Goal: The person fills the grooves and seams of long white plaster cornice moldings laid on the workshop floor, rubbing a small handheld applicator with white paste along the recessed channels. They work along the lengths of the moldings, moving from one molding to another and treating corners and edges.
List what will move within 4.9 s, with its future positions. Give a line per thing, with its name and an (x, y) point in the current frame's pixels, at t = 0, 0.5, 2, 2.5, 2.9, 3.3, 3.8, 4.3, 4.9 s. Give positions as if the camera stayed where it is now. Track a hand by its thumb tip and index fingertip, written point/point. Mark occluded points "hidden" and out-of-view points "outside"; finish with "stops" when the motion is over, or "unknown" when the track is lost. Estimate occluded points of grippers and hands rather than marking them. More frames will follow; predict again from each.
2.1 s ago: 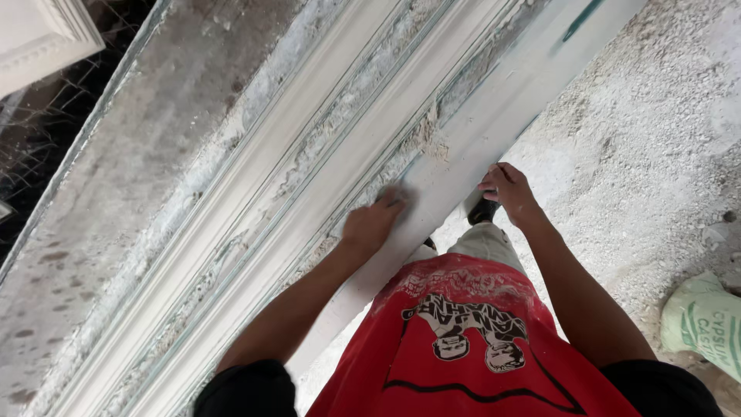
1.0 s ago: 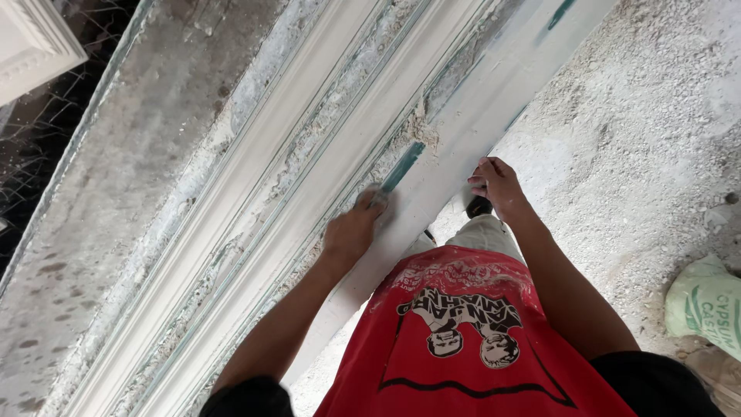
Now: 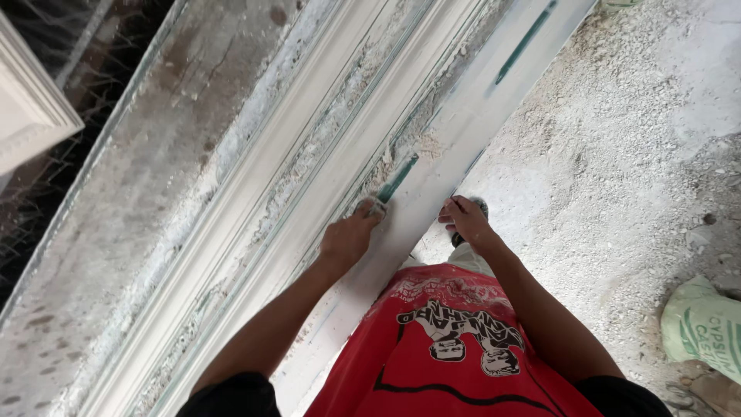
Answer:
small metal putty scraper: (372, 210) (382, 189) (387, 185) (404, 160) (433, 121) (449, 100) (421, 134) (395, 154) (392, 158)
left hand: (364, 226)/(383, 213) (377, 208)/(391, 197) (382, 208)/(398, 191) (400, 180)/(416, 165) (431, 140)/(445, 130) (437, 122)/(452, 114) (417, 155)/(431, 141) (388, 173)/(396, 161) (386, 182)/(387, 176)
right hand: (447, 199)/(440, 207) (444, 200)/(439, 206) (492, 139)/(485, 147) (490, 139)/(483, 147) (493, 138)/(484, 144) (491, 136)/(482, 143) (493, 135)/(485, 143) (546, 141)/(543, 133) (510, 136)/(505, 135)

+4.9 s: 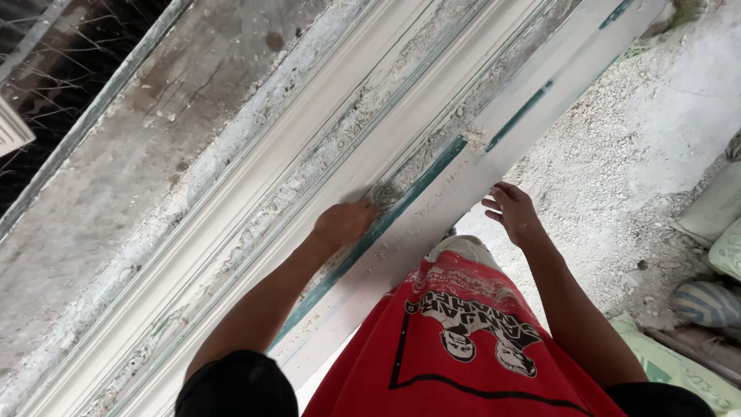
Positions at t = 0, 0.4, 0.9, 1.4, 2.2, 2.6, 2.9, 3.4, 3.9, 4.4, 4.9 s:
small metal putty scraper: (379, 196) (435, 143) (465, 108) (429, 165) (434, 167) (444, 155) (452, 142) (422, 165) (439, 130) (440, 127) (425, 161)
left hand: (371, 220)/(371, 212) (424, 166)/(425, 168) (448, 130)/(450, 132) (409, 196)/(436, 177) (422, 194)/(446, 171) (438, 179)/(456, 164) (447, 167)/(466, 152) (418, 190)/(434, 173) (434, 149)/(444, 129) (435, 139)/(433, 138) (411, 190)/(437, 173)
right hand: (495, 190)/(490, 186) (498, 189)/(494, 183) (516, 198)/(512, 187) (514, 189)/(508, 182) (559, 114)/(551, 119) (565, 113)/(553, 118) (553, 114)/(541, 118) (550, 113)/(541, 121) (554, 112)/(543, 122) (555, 109)/(543, 120) (577, 131)/(566, 140)

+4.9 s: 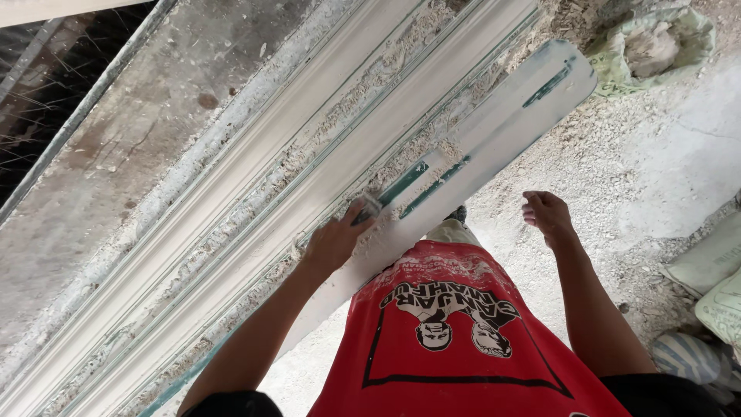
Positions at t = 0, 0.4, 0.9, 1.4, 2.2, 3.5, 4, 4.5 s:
small metal putty scraper: (365, 210) (395, 194) (433, 163) (449, 148) (459, 131) (438, 131) (476, 111) (432, 162)
left hand: (347, 238)/(375, 222) (385, 220)/(406, 203) (417, 188)/(435, 172) (434, 172)/(451, 161) (440, 148)/(461, 141) (427, 143)/(432, 142) (459, 120)/(462, 122) (418, 184)/(442, 167)
right hand: (529, 188)/(522, 194) (518, 158)/(508, 165) (510, 159)/(501, 162) (504, 162)/(491, 167) (498, 165)/(486, 173) (503, 165)/(491, 174) (514, 166)/(502, 175) (507, 172)/(495, 181)

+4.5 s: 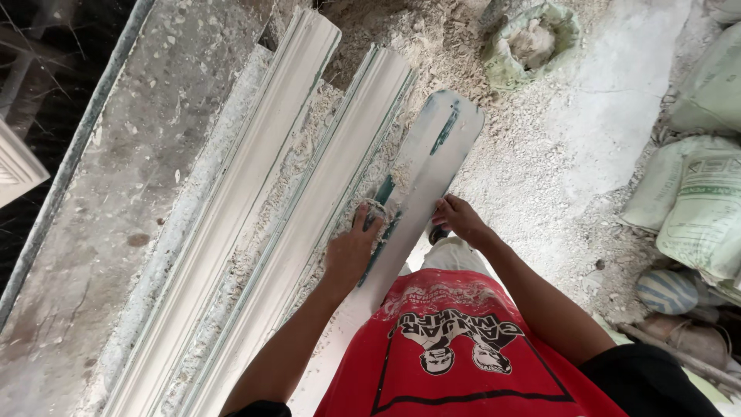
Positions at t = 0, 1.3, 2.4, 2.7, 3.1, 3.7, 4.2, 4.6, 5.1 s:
small metal putty scraper: (369, 217) (394, 160) (399, 157) (402, 150) (423, 115) (402, 125) (390, 134) (420, 133) (459, 155)
left hand: (363, 241)/(380, 218) (385, 183)/(399, 165) (392, 183)/(402, 167) (398, 174)/(408, 160) (419, 138)/(425, 125) (389, 148)/(404, 125) (385, 145)/(383, 148) (418, 152)/(413, 124) (475, 182)/(466, 145)
right hand: (441, 198)/(435, 208) (448, 190)/(444, 201) (441, 177)/(435, 185) (440, 177)/(435, 183) (439, 177)/(434, 184) (437, 175)/(434, 186) (442, 170)/(440, 180) (465, 171)/(458, 177) (481, 137)/(464, 139)

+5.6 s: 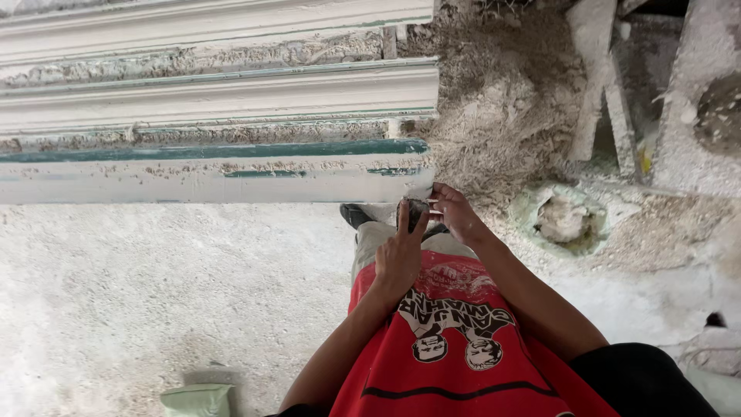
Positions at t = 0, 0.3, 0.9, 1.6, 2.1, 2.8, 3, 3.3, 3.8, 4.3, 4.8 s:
small metal putty scraper: (413, 213) (416, 195) (413, 191) (416, 162) (414, 157) (420, 185) (418, 186) (423, 157) (488, 204) (439, 205) (444, 174)
left hand: (409, 249)/(424, 211) (419, 232)/(427, 197) (421, 226)/(425, 192) (426, 196)/(426, 166) (419, 184)/(428, 155) (413, 209)/(432, 186) (415, 209)/(434, 182) (423, 179)/(436, 158) (475, 226)/(483, 207) (336, 151)/(325, 132) (335, 150)/(329, 134)
right hand: (434, 204)/(424, 189) (436, 206)/(424, 187) (437, 210)/(423, 188) (438, 213)/(424, 188) (436, 216)/(421, 187) (461, 210)/(456, 199) (476, 216)/(471, 201) (477, 218)/(473, 211) (485, 232)/(469, 218) (445, 222)/(446, 208) (450, 193)/(452, 180)

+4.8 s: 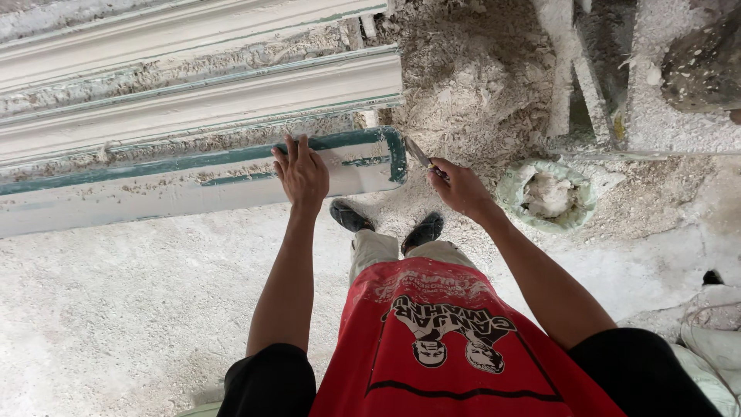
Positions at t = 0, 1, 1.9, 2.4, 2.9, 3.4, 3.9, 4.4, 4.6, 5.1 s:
small metal putty scraper: (423, 158) (452, 116) (308, 202) (278, 224) (264, 228) (227, 308) (137, 292) (105, 318) (33, 328) outside
left hand: (311, 146)/(304, 131) (349, 170)/(346, 156) (326, 197)/(318, 204) (277, 223)/(290, 232) (263, 231)/(271, 219) (231, 311)/(236, 306) (139, 293)/(150, 290) (101, 313)/(113, 308) (33, 329)/(49, 323) outside
right hand: (431, 176)/(431, 163) (454, 142)/(450, 128) (389, 208)/(388, 208) unknown

